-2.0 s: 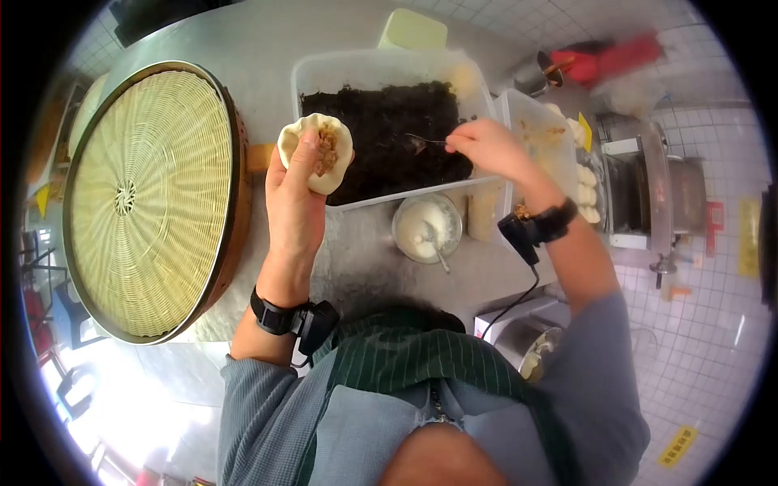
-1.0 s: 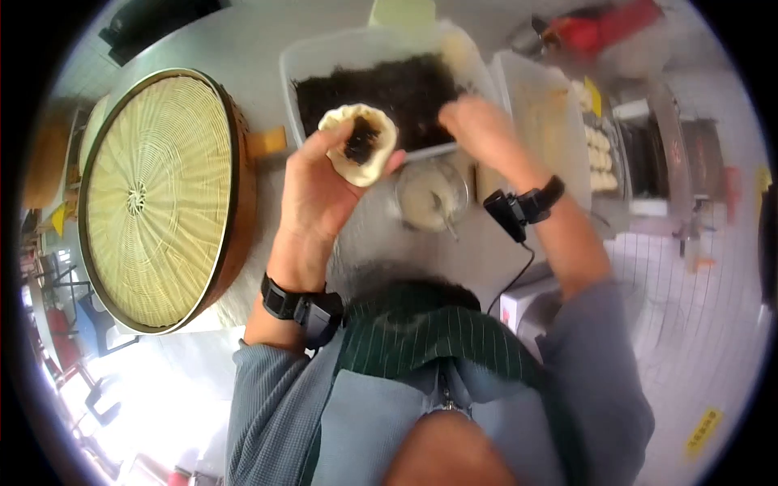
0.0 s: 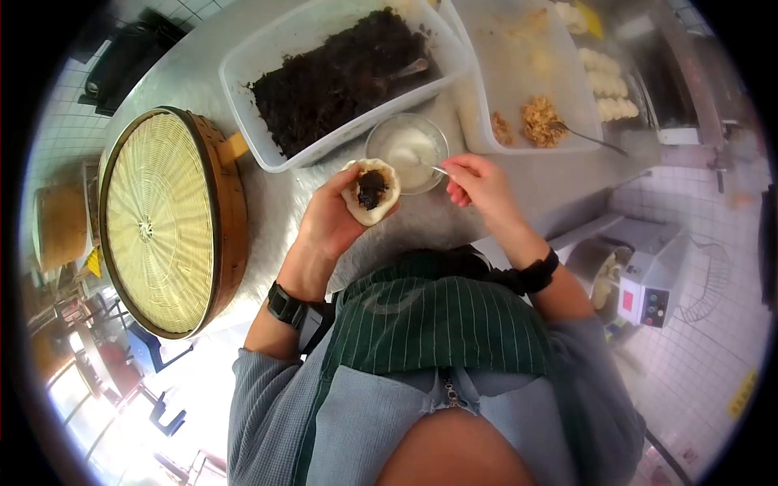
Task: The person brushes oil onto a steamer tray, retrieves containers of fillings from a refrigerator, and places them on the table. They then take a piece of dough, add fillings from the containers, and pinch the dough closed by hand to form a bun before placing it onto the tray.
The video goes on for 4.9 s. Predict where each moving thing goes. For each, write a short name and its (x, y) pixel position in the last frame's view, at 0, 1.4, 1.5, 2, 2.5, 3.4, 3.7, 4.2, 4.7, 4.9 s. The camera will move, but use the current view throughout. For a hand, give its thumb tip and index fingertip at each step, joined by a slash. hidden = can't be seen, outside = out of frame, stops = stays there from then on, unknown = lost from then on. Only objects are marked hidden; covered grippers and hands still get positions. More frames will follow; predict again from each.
white dough bun with filling: (371, 191) (331, 131) (324, 130) (316, 129) (309, 102) (308, 116) (305, 97) (306, 92) (302, 89) (308, 99)
left hand: (350, 162)/(373, 161) (332, 110)/(344, 95) (327, 111)/(337, 89) (324, 122)/(338, 97) (293, 84)/(323, 79) (303, 94)/(328, 87) (297, 90)/(319, 77) (292, 82)/(307, 65) (289, 78)/(307, 60) (310, 93)/(329, 85)
right hand: (449, 162)/(443, 164) (362, 102)/(362, 97) (351, 93)/(352, 91) (326, 97)/(327, 84) (332, 78)/(336, 69) (324, 95)/(320, 77) (324, 86)/(321, 70) (320, 81)/(323, 68) (322, 67)/(324, 60) (311, 80)/(312, 69)

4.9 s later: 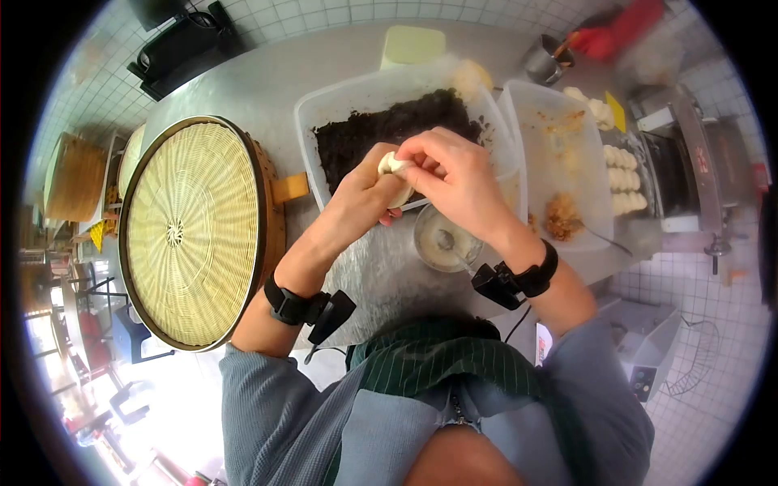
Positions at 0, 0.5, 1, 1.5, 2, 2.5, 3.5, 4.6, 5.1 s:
white dough bun with filling: (395, 177) (392, 172) (385, 182) (382, 177) (382, 174) (365, 191) (345, 203) (317, 236) (338, 291)
left hand: (396, 172)/(410, 167) (393, 162)/(402, 141) (367, 114)/(404, 158) (356, 119)/(397, 148) (358, 110)/(401, 148) (355, 108)/(391, 172) (335, 134)/(376, 186) (277, 185)/(336, 207) (276, 263)/(347, 247)
right hand: (405, 164)/(408, 154) (406, 160)/(406, 148) (403, 173)/(404, 161) (400, 168)/(401, 159) (405, 168)/(402, 158) (388, 179)/(386, 175) (353, 190)/(347, 178) (329, 155)/(313, 152) (390, 285)/(364, 268)

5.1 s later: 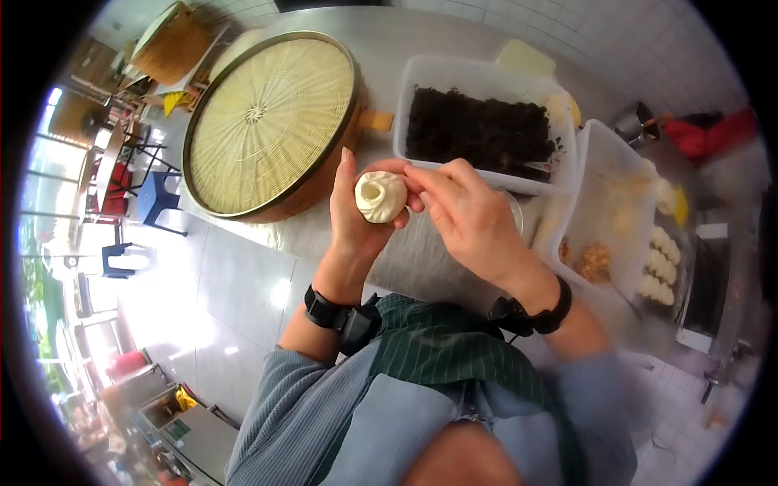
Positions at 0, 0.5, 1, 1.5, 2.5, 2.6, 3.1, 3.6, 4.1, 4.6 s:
white dough bun with filling: (381, 197) (349, 218) (306, 129) (324, 135) stops
white dough piece: hidden hidden hidden hidden (620, 300) (608, 306) (596, 318) (586, 308) (589, 307) (591, 313)
left hand: (343, 148)/(407, 163) (306, 173)/(369, 171) (272, 185)/(272, 177) (281, 180)/(289, 176) (582, 310)/(589, 298) (594, 309)/(601, 294) (600, 320)/(594, 319) (589, 298)/(584, 292) (586, 298)/(579, 294) (595, 301)/(589, 298)
right hand: (429, 198)/(416, 172) (359, 236)/(340, 174) (299, 132)/(303, 109) (479, 193)/(488, 175) (620, 299)/(626, 293) (608, 308)/(613, 300) (608, 312)/(605, 307) (590, 313)/(604, 301) (569, 330)/(588, 318) (579, 337)/(596, 325)

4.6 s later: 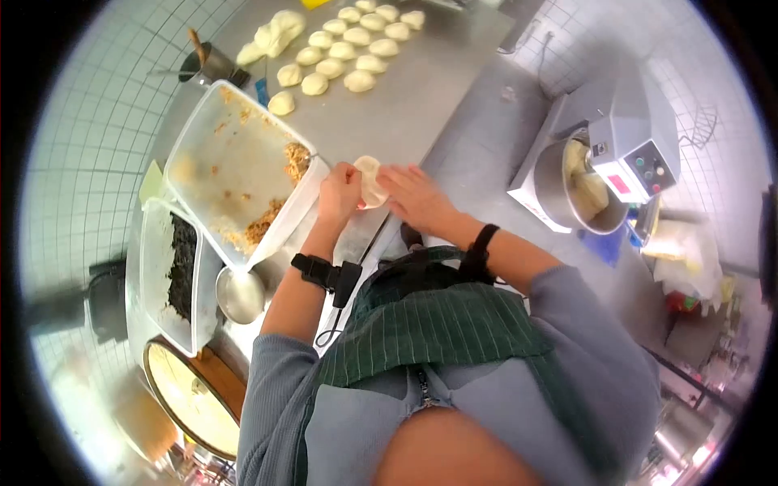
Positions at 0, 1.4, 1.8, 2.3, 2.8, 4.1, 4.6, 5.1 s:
white dough piece: (368, 182) (361, 188) (317, 286) (219, 287) (209, 237) (196, 253) stops
metal fork: (303, 162) (303, 162) (303, 162) (263, 163) (294, 171) (258, 175) (249, 212) (266, 239)
left hand: (357, 171)/(357, 175) (347, 209)/(346, 207) (276, 259)/(321, 243) (200, 282)/(211, 261) (207, 235)/(204, 223) (190, 255)/(186, 244) stops
right hand: (390, 210)/(378, 183) (369, 183)/(374, 174) (291, 229)/(282, 224) (277, 155)/(282, 156) (295, 159)/(302, 157) (269, 154)/(270, 155) (258, 198)/(261, 199) (262, 232)/(267, 229)

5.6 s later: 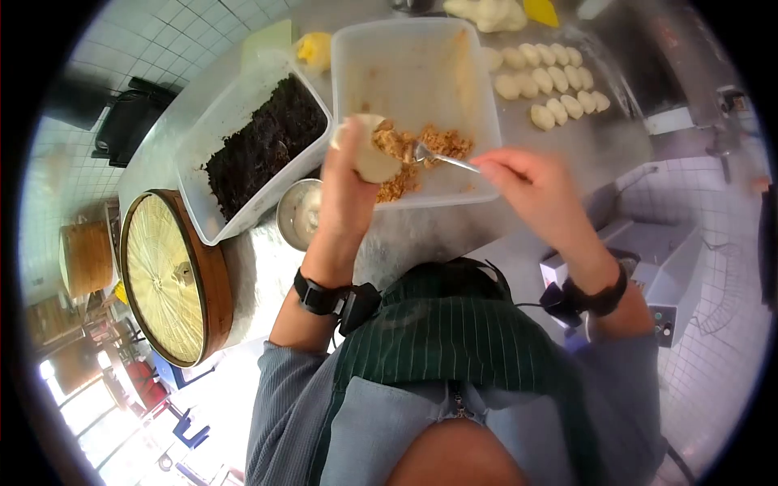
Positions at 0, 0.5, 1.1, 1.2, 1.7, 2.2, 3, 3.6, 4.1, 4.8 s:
white dough piece: (370, 148) (346, 155) (318, 242) (324, 225) (312, 215) (280, 243) (231, 275) (197, 239) stops
large metal spoon: (275, 155) (275, 155) (275, 155) (275, 155) (275, 155) (275, 155) (274, 140) (273, 130) (276, 135) (279, 142)
metal fork: (445, 158) (455, 174) (397, 182) (390, 191) (398, 184) (398, 181) hidden hidden hidden hidden
left hand: (351, 122)/(362, 115) (366, 155)/(346, 136) (285, 236)/(305, 213) (296, 215)/(314, 194) (283, 196)/(311, 182) (270, 233)/(278, 216) (210, 265)/(229, 249) (178, 233)/(189, 220) stops
right hand: (487, 168)/(478, 164) (494, 173)/(488, 169) (425, 173)/(430, 176) (421, 178)/(426, 180) (444, 183)/(443, 180) (416, 170)/(428, 170) (235, 184)/(233, 168) (265, 124)/(270, 124) (285, 108)/(289, 108) (270, 138)/(277, 138)

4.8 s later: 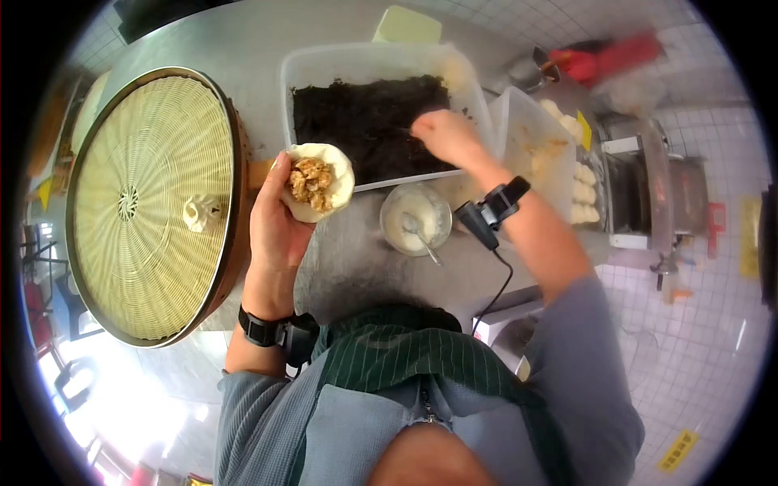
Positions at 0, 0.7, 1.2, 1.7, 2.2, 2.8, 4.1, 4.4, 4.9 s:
white dough piece: (315, 182) (315, 182) (316, 182) (317, 182) (319, 182) (322, 173) (335, 242) (360, 267) (375, 262)
large metal spoon: (412, 131) (430, 131) (429, 134) (419, 124) (432, 107) (434, 145) (441, 143) stops
right hand: (421, 125)/(418, 128) (448, 131)/(450, 132) (446, 138)/(446, 141) (436, 128)/(438, 130) (456, 110)/(457, 113) (457, 140)/(455, 141) (432, 144)/(442, 135) (435, 255)/(443, 247) (437, 249)/(433, 246)

